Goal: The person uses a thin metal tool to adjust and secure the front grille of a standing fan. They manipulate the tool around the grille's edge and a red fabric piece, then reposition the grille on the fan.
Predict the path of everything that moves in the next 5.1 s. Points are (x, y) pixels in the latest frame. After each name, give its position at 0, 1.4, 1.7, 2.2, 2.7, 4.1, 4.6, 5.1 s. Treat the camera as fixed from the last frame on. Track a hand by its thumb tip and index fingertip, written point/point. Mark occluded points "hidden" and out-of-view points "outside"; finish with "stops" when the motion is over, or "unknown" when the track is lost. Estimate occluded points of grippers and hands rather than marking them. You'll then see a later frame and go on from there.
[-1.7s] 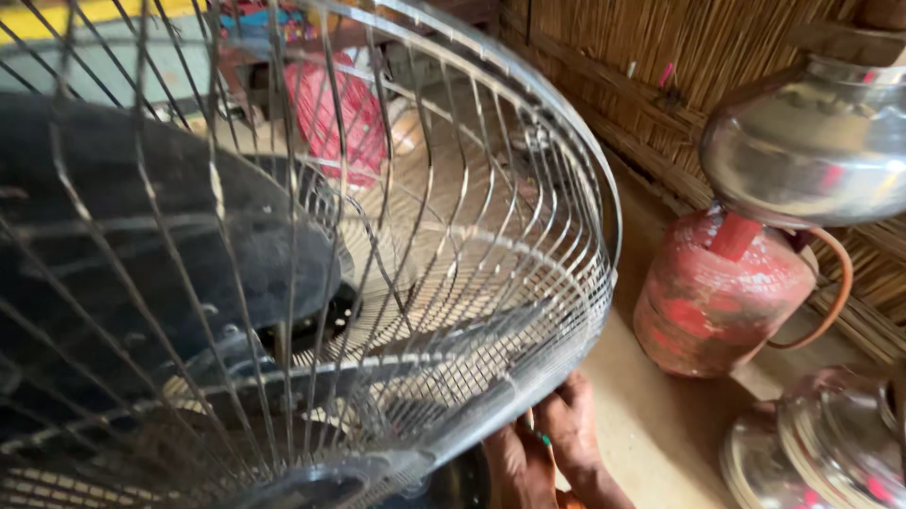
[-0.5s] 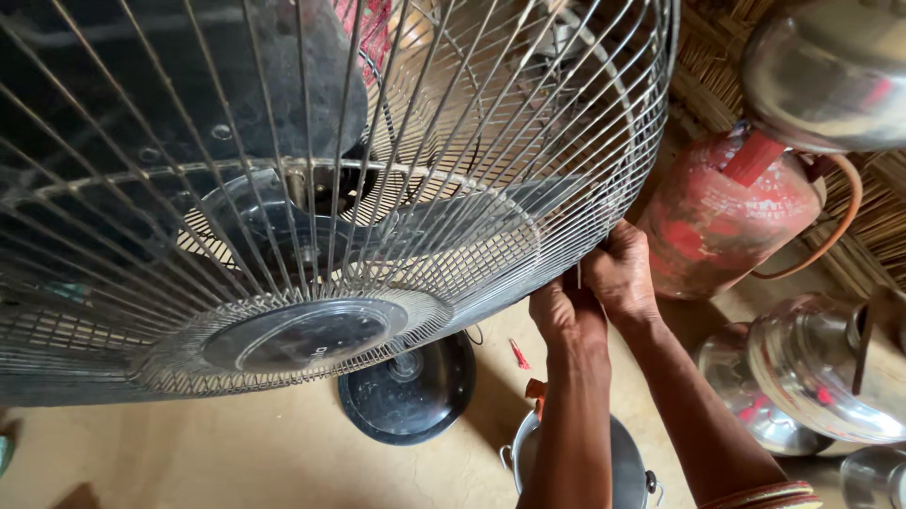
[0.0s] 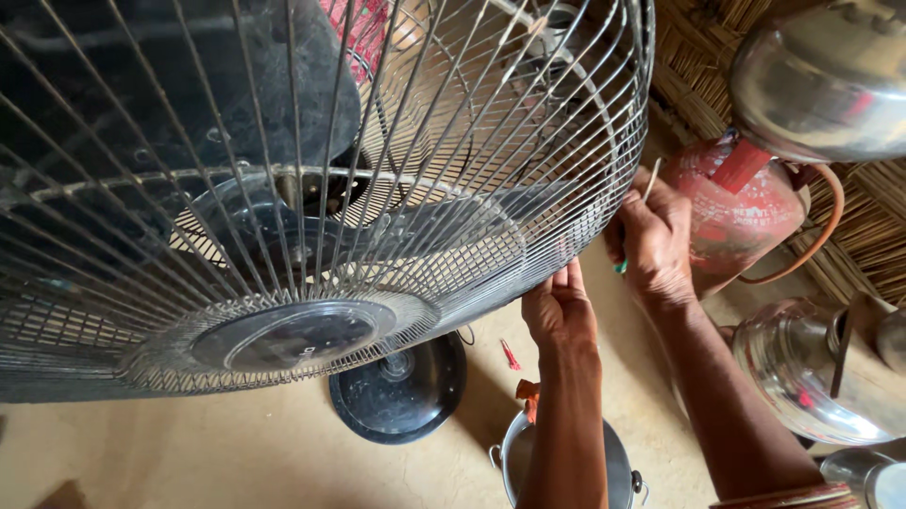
black standing fan with wire grille: (290, 191) (238, 175) (238, 186) (219, 192) (223, 199) (158, 206) (177, 212) (174, 205)
green-handled screwdriver: (638, 215) (691, 148) (688, 149) (677, 143) (662, 140) (654, 129) (654, 113) (672, 101)
left hand: (545, 254)/(534, 240) (551, 269)/(535, 250) (593, 249)/(605, 242) (647, 240)/(633, 203) outside outside outside outside
right hand: (622, 187)/(602, 199) (653, 107)/(646, 78) (644, 110)/(636, 84) (629, 102)/(618, 89) (614, 104)/(610, 81) (581, 75)/(586, 134) (588, 55)/(573, 70) (598, 49)/(596, 64)

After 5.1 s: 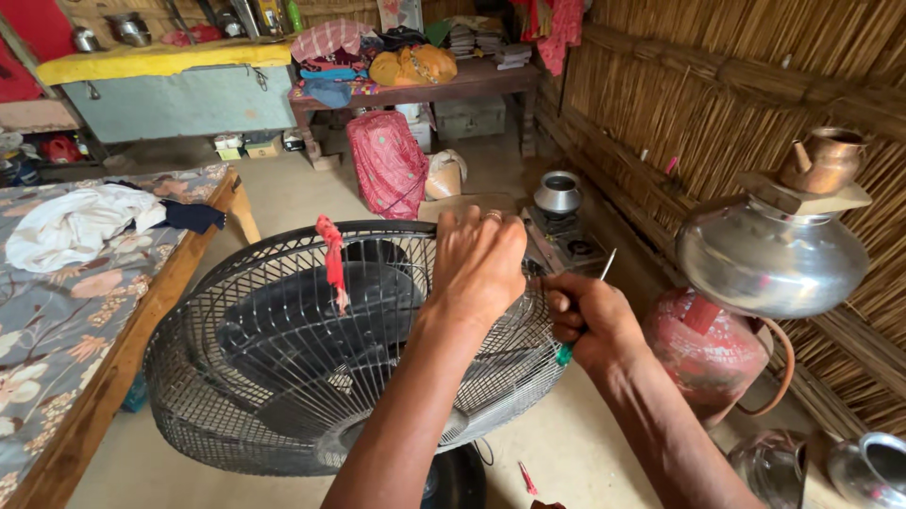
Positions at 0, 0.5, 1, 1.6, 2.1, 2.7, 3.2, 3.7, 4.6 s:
green-handled screwdriver: (589, 304) (586, 305) (589, 302) (616, 260) (582, 258) (583, 267) (585, 267) (581, 270) (564, 277)
left hand: (506, 249)/(508, 236) (505, 251)/(507, 236) (508, 253)/(508, 241) (507, 250)/(516, 239) (505, 250)/(508, 231) (501, 256)/(506, 232) (494, 255)/(506, 233) (530, 271)/(515, 246) (516, 264)/(519, 250)
right hand: (551, 278)/(551, 285) (550, 279)/(545, 286) (550, 279)/(543, 287) (566, 260)/(563, 256) (546, 267)/(536, 261) (539, 276)/(532, 259) (537, 273)/(527, 260) (542, 277)/(530, 254) (541, 285)/(529, 258)

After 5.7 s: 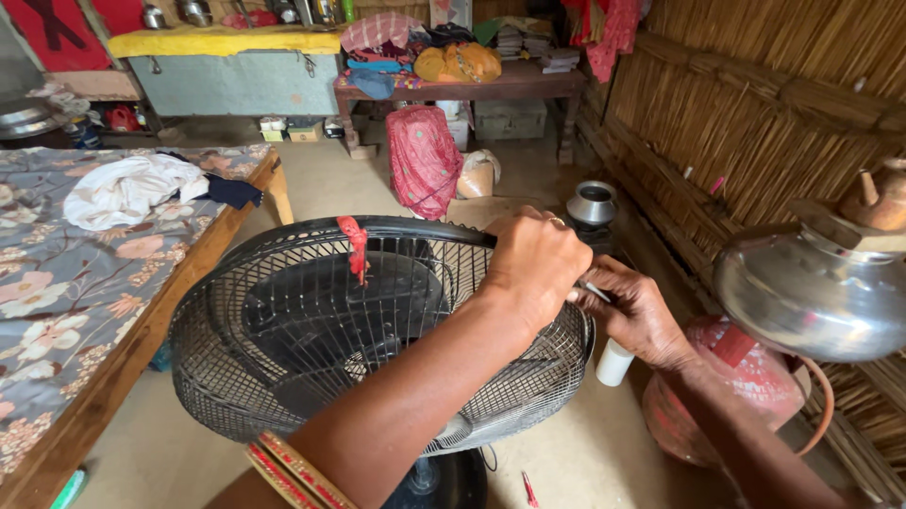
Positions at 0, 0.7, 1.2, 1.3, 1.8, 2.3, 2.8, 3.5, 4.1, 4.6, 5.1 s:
green-handled screwdriver: (602, 296) (594, 286) (554, 279) (549, 267) (562, 270) (563, 266) (567, 268) (570, 267) (574, 264) (570, 269) (524, 267)
left hand: (559, 275)/(556, 268) (517, 267)/(519, 249) (485, 249)/(486, 245) (484, 252)/(489, 244) (417, 239)/(413, 224) (382, 246)/(405, 222) (384, 257)/(388, 234) (371, 281)/(383, 253) (389, 282)/(386, 270) (363, 255)/(384, 221) (363, 265)/(377, 231)
right hand: (573, 302)/(566, 278) (553, 286)/(552, 274) (522, 273)/(515, 244) (517, 258)/(515, 240) (518, 255)/(521, 253) (523, 256)/(525, 256) (524, 259)/(525, 256) (522, 258)/(519, 244) (525, 256)/(524, 239) (530, 258)/(527, 250) (491, 263)/(481, 227)

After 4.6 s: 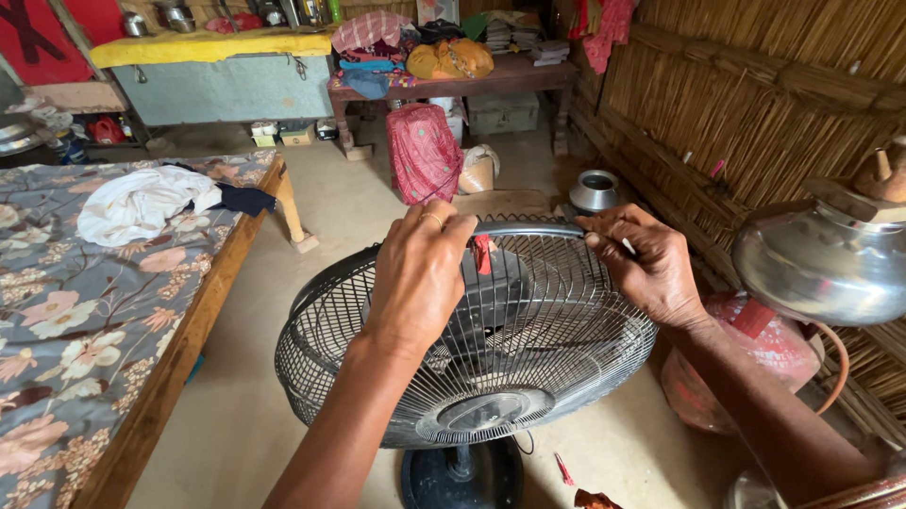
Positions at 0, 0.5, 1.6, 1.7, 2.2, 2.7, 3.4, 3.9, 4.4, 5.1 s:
black standing fan with wire grille: (467, 335) (458, 338) (458, 343) (457, 343) (459, 341) (462, 347) (463, 346) (458, 345) (453, 350) (460, 352)
green-handled screwdriver: (631, 250) (594, 251) (596, 248) (592, 249) (605, 242) (602, 240) (511, 257) (529, 248) (514, 248) (517, 250)
left hand: (448, 248)/(467, 216) (445, 258)/(459, 226) (443, 257)/(464, 224) (447, 255)/(465, 222) (413, 251)/(406, 234) (381, 272)/(379, 253) (479, 244)/(484, 227) (472, 242)/(470, 226) (474, 243)/(467, 227) (412, 251)/(409, 231)
right hand: (593, 243)/(587, 235) (561, 249)/(551, 217) (556, 255)/(557, 216) (556, 257)/(559, 215) (569, 246)/(567, 219) (568, 246)/(560, 218) (519, 254)/(496, 211) (497, 244)/(495, 214) stops

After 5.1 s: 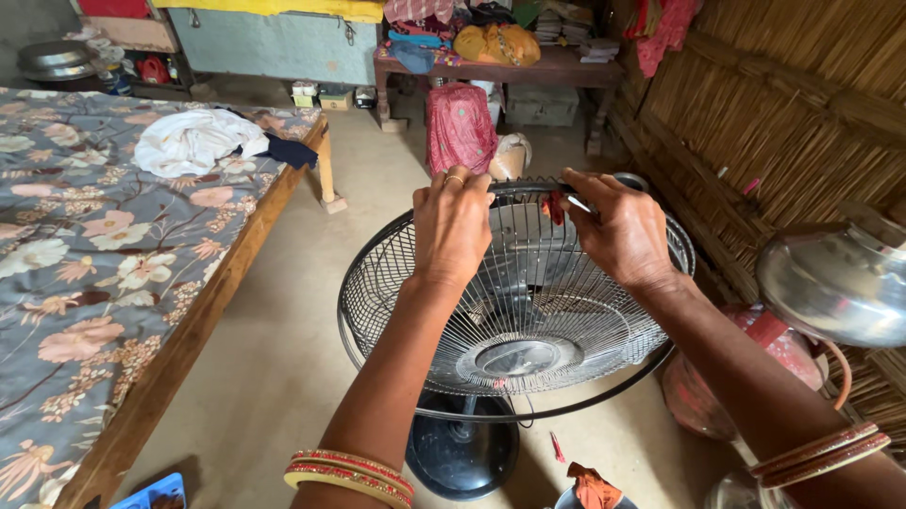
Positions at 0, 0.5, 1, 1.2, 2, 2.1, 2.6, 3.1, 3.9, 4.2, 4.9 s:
green-handled screwdriver: (585, 208) (604, 200) (658, 201) (676, 207) (691, 230) (680, 223) (662, 195) (657, 209) (656, 210) (656, 211) (649, 207)
left hand: (486, 199)/(485, 181) (458, 201)/(465, 182) (417, 219)/(425, 198) (418, 220)/(427, 198) (440, 204)/(450, 187) (438, 205)/(448, 187) (441, 206)/(451, 188) (463, 206)/(468, 179) (483, 201)/(483, 179) stops
right hand: (565, 204)/(568, 170) (607, 199)/(591, 176) (636, 206)/(637, 180) (654, 210)/(654, 194) (664, 243)/(669, 212) (656, 236)/(659, 203) (635, 209)/(628, 185) (631, 222)/(627, 184) (626, 225)/(624, 189) (625, 227)/(625, 187) (620, 224)/(618, 182)

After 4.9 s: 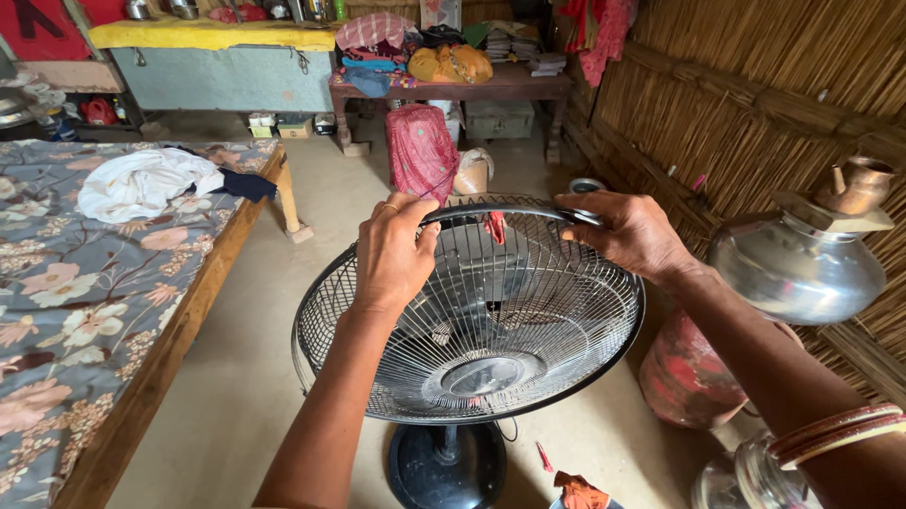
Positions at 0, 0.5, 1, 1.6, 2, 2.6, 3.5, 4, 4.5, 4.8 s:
black standing fan with wire grille: (470, 315) (471, 313) (470, 314) (465, 310) (468, 305) (451, 305) (445, 302) (434, 308) (416, 308) (407, 311)
green-handled screwdriver: (592, 219) (576, 220) (593, 221) (644, 263) (648, 260) (645, 290) (628, 322) (615, 344) hidden hidden
left hand: (436, 226)/(433, 204) (431, 221)/(437, 203) (442, 220)/(442, 206) (566, 225)/(568, 210) (605, 248)/(605, 236) (601, 249)/(601, 234) (619, 249)/(615, 237) (621, 251)/(617, 228) (649, 292)/(640, 290) (655, 308)/(646, 305)
right hand: (566, 238)/(561, 198) (553, 230)/(545, 201) (571, 234)/(564, 202) (621, 274)/(622, 241) (621, 269)/(624, 242) (627, 297)/(628, 283) (618, 330)/(618, 319) (608, 345)/(607, 337) stops

